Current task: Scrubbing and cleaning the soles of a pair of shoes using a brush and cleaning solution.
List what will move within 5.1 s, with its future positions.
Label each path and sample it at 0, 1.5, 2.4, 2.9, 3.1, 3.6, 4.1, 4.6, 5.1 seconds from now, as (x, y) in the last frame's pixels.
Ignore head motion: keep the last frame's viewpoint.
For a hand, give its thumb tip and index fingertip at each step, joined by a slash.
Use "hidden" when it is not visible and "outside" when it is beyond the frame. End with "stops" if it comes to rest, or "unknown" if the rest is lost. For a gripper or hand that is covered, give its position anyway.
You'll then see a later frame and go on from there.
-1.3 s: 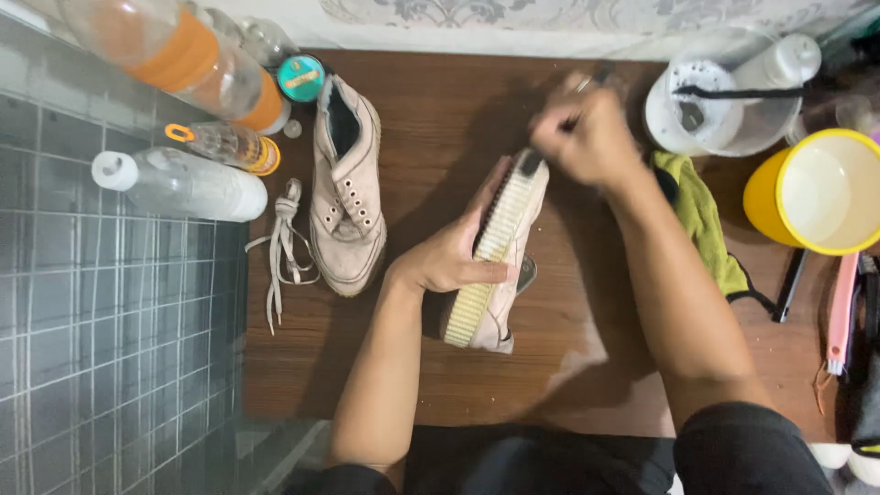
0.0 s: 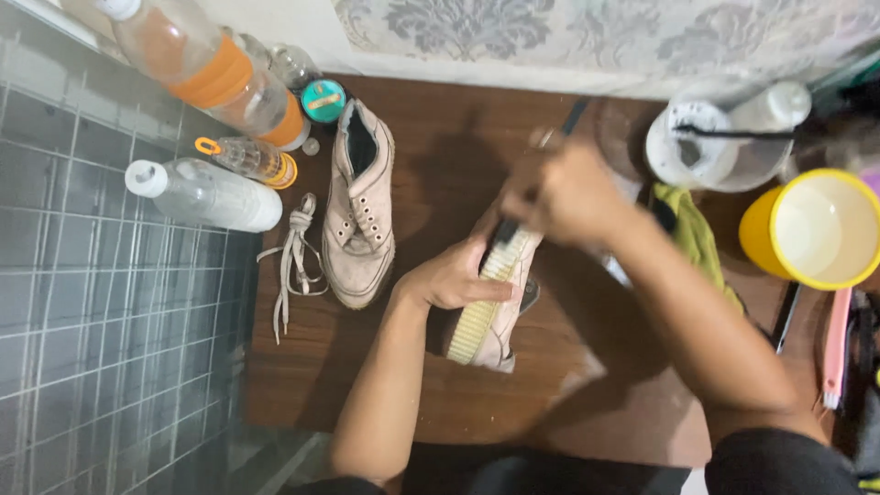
pale pink sneaker with ribbed sole: (495, 296) (507, 262) (505, 287) (504, 280) stops
black stiff-bristled brush with patterned handle: (540, 172) (680, 300) (677, 324) (677, 324) (677, 324) hidden hidden hidden hidden
plain black long-handled brush: (736, 133) (736, 133) (694, 138) (722, 110) (596, 148) (573, 140) (578, 142) stops
left hand: (519, 294)/(515, 194) (517, 296)/(518, 176) (517, 306)/(508, 199) (519, 299)/(508, 197) (527, 301)/(516, 195) (533, 301)/(520, 192) stops
right hand: (499, 195)/(531, 203) (664, 303)/(667, 294) (717, 148)/(702, 146) (735, 121)/(724, 103) (594, 164)/(592, 173) (536, 158)/(546, 171) (534, 157)/(545, 170) (537, 161)/(554, 179) (530, 174)/(560, 180)

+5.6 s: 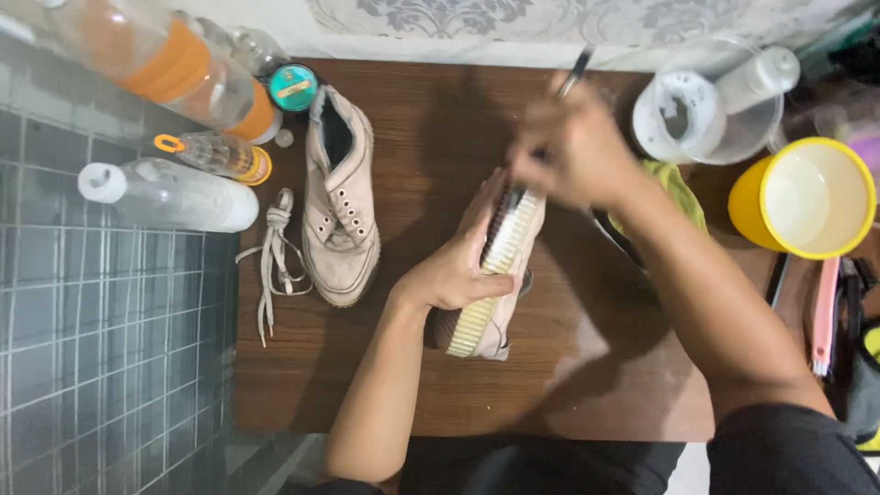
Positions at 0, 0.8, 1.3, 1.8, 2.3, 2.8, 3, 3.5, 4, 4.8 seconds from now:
plain black long-handled brush: (550, 127) (561, 102) (582, 111) (578, 123) (587, 137) (584, 123) (533, 167) (516, 169) (734, 102) (723, 136)
olive green cloth with black trim: (667, 206) (667, 206) (667, 206) (667, 206) (667, 206) (667, 206) (667, 206) (667, 206) (667, 206) (693, 234)
left hand: (518, 292)/(503, 176) (520, 285)/(501, 171) (515, 284)/(503, 173) (510, 288)/(499, 171) (513, 287)/(504, 171) (513, 283)/(501, 174) (513, 282)/(497, 176) (509, 283)/(510, 239) (513, 283)/(504, 174) (515, 286)/(509, 177)
right hand: (496, 163)/(529, 163) (528, 110)/(540, 130) (550, 114)/(571, 142) (534, 132)/(558, 149) (544, 146)/(567, 167) (551, 135)/(561, 156) (499, 178)/(528, 197) (475, 198)/(495, 209) (735, 136)/(741, 86) (707, 260)/(725, 239)

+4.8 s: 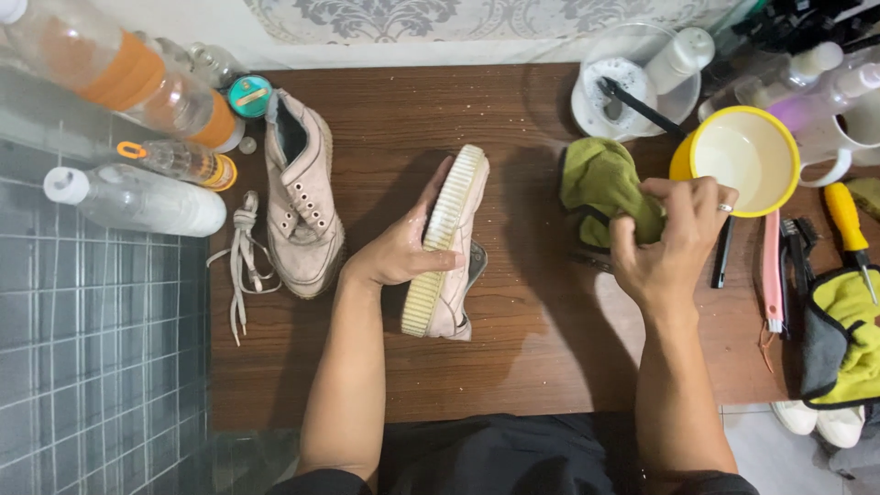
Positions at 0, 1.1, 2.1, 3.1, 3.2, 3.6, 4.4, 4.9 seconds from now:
pale pink sneaker with ribbed sole: (447, 245) (438, 251) (440, 261) (442, 259) (441, 289) (442, 243) stops
olive green cloth with black trim: (609, 193) (452, 161) (444, 203) (436, 199) (415, 234) (499, 184) (475, 188) (481, 177)
left hand: (462, 261)/(448, 162) (464, 269)/(441, 168) (468, 281)/(459, 191) (474, 277)/(476, 228) (474, 272)/(472, 210) (466, 280)/(443, 164) (459, 280)/(443, 167) (418, 207)/(435, 155)
right hand: (632, 220)/(645, 197) (443, 178)/(430, 145) (442, 239)/(436, 221) (438, 225)/(433, 212) (410, 283)/(410, 270) (500, 217)/(483, 200) (455, 222)/(454, 208) (462, 208)/(458, 178)

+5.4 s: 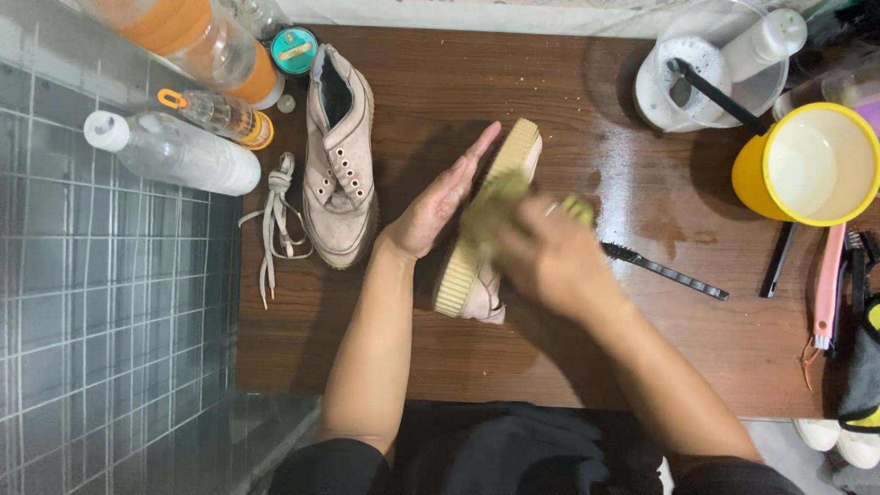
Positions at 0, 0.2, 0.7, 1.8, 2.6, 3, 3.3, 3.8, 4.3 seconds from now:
pale pink sneaker with ribbed sole: (484, 234) (504, 190) (488, 224) (510, 199) (471, 116) (506, 125) (512, 130) (481, 118) (479, 117)
black stiff-bristled brush with patterned handle: (663, 271) (663, 271) (663, 271) hidden (663, 268) (674, 263) (677, 239) (706, 95) hidden
olive green cloth with black trim: (506, 214) (489, 233) (711, 220) (725, 213) stops
left hand: (467, 169)/(501, 128) (469, 163)/(507, 122) (493, 173)/(505, 136) (438, 221)/(428, 75) (480, 186)/(455, 150) (500, 191)/(531, 183) (521, 214)/(555, 187) (502, 190)/(493, 157) (500, 193)/(500, 158)
right hand: (496, 251)/(504, 245) (470, 279)/(472, 281) (676, 224)/(690, 226) (588, 253)/(579, 240) (659, 280)/(674, 260) (668, 271)/(673, 259) (674, 247)/(692, 236) (742, 94)/(734, 103) (835, 95)/(816, 101)

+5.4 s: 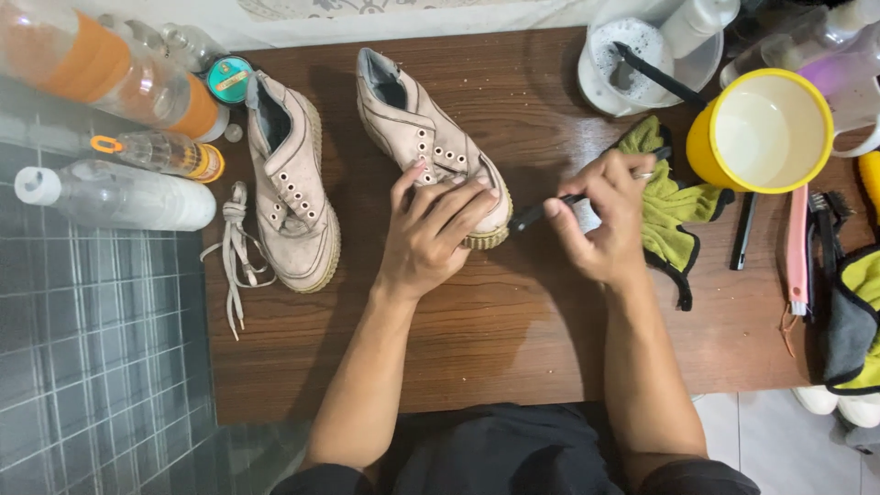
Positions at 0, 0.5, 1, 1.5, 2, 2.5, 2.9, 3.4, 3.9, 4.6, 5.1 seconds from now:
pale pink sneaker with ribbed sole: (432, 144) (433, 142) (431, 142) (435, 149) (432, 150) (429, 154) (437, 157) (417, 136) (411, 119) stops
black stiff-bristled brush with patterned handle: (577, 194) (562, 200) (568, 211) (559, 222) (564, 223) (556, 220) (572, 201) (547, 166) (538, 160) (538, 159) (551, 180)
left hand: (478, 211)/(497, 193) (479, 211)/(506, 192) (480, 209)/(494, 185) (482, 216)/(493, 189) (484, 221)/(487, 189) (484, 217)/(479, 190) (487, 224)/(481, 198) (458, 193)/(455, 172) (458, 177)/(458, 162) (457, 181)/(469, 167) (452, 180)/(458, 159)
right hand: (547, 207)/(565, 200) (527, 218)/(542, 212) (533, 226)/(549, 218) (522, 238)/(537, 232) (522, 251)/(537, 237) (524, 240)/(540, 231) (535, 220)/(552, 213) (526, 170)/(535, 171) (512, 165)/(522, 171) (513, 164)/(524, 166) (519, 187)/(536, 182)

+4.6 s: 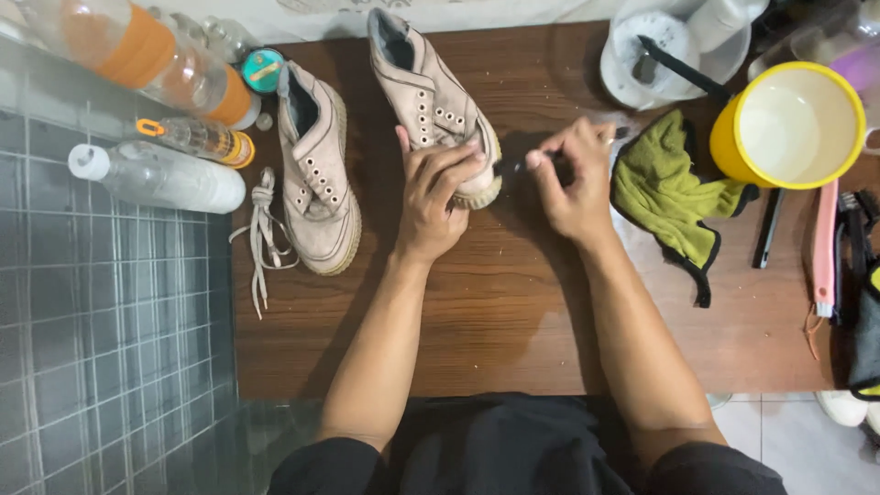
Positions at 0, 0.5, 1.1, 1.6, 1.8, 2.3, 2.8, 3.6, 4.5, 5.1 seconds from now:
pale pink sneaker with ribbed sole: (433, 107) (430, 112) (428, 153) (436, 155) (436, 158) (435, 154) (433, 147) (433, 147) (431, 145) (423, 140)
black stiff-bristled brush with patterned handle: (554, 153) (567, 174) (578, 197) (588, 187) (588, 181) (600, 171) (588, 180) (600, 176) (637, 233) (637, 233)
plain black long-handled brush: (683, 69) (683, 69) (683, 69) (683, 69) (683, 69) (683, 69) (683, 69) (683, 69) (684, 72) (711, 44)
left hand: (475, 174)/(486, 159) (470, 172)/(476, 150) (494, 193)/(488, 161) (509, 210)/(528, 164) (510, 208)/(530, 167) (506, 208)/(525, 173) (498, 215)/(521, 181) (494, 206)/(517, 178) (485, 194)/(512, 170) (488, 191)/(479, 161)
right hand: (530, 158)/(541, 161) (535, 181)/(552, 177) (541, 215)/(563, 210) (553, 196)/(566, 197) (567, 182)/(576, 185) (574, 174)/(584, 180) (560, 186)/(570, 189) (572, 178)/(580, 182) (681, 87)/(685, 73) (730, 64)/(721, 38)

